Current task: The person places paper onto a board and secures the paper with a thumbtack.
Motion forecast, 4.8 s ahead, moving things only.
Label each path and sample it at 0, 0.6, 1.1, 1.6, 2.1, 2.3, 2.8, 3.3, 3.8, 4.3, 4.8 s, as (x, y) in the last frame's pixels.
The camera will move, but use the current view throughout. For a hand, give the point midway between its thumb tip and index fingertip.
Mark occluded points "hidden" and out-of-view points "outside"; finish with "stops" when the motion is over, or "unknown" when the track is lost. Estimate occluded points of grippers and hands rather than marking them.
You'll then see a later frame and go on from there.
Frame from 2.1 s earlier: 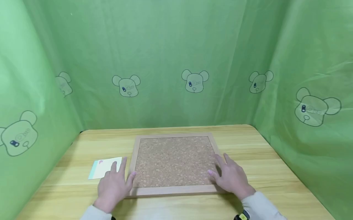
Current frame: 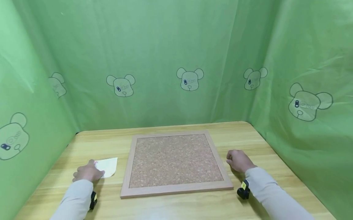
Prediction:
white note paper with blue edge: (103, 168) (101, 170) (104, 170) (107, 164) (108, 160) (109, 159) (113, 158) (117, 157) (123, 156) (126, 157) (128, 157)
left hand: (109, 166) (102, 168) (103, 169) (106, 164) (107, 161) (108, 161) (112, 159) (117, 158) (122, 158) (125, 158) (128, 158)
right hand: (235, 160) (237, 160) (239, 160) (239, 161) (239, 161) (238, 159) (237, 159) (232, 156) (232, 156) (229, 156) (228, 156)

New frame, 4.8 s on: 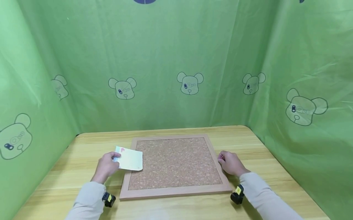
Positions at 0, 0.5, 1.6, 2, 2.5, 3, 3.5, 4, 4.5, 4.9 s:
white note paper with blue edge: (128, 159) (130, 159) (133, 159) (134, 159) (135, 159) (138, 159) (140, 159) (143, 159) (144, 159) (147, 159)
small pink thumbtack: (220, 159) (218, 159) (216, 159) (215, 159) (214, 159) (212, 158) (211, 158) (210, 158) (208, 159) (205, 159)
left hand: (128, 160) (130, 160) (133, 160) (134, 160) (135, 160) (138, 160) (140, 160) (143, 160) (144, 160) (147, 160)
right hand: (226, 159) (226, 158) (223, 158) (222, 158) (221, 158) (220, 157) (219, 158) (217, 158) (215, 158) (214, 159)

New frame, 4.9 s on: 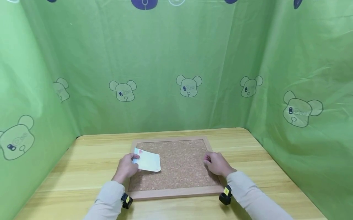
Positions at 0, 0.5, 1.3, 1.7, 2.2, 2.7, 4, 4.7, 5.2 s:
white note paper with blue edge: (147, 160) (151, 160) (156, 160) (159, 161) (162, 162) (166, 164) (172, 166) stops
small pink thumbtack: (205, 161) (203, 161) (199, 160) (196, 160) (194, 161) (192, 161) (182, 162) (181, 163) (178, 161)
left hand: (147, 161) (151, 162) (156, 161) (160, 162) (162, 163) (167, 166) (172, 168) (175, 176) (175, 176)
right hand: (213, 160) (211, 161) (206, 160) (204, 160) (202, 161) (200, 161) (190, 162) (188, 162) (186, 162)

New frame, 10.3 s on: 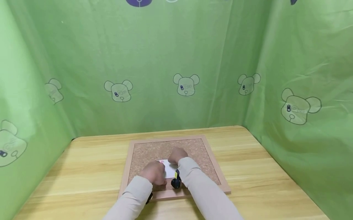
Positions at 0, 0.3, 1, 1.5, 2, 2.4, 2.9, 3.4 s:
left hand: (172, 177) (172, 178) (172, 178) (173, 178) (172, 180) (170, 180) (164, 173) (157, 170)
right hand: (181, 160) (181, 159) (182, 160) (183, 160) (186, 166) (188, 167) (193, 166) (199, 166)

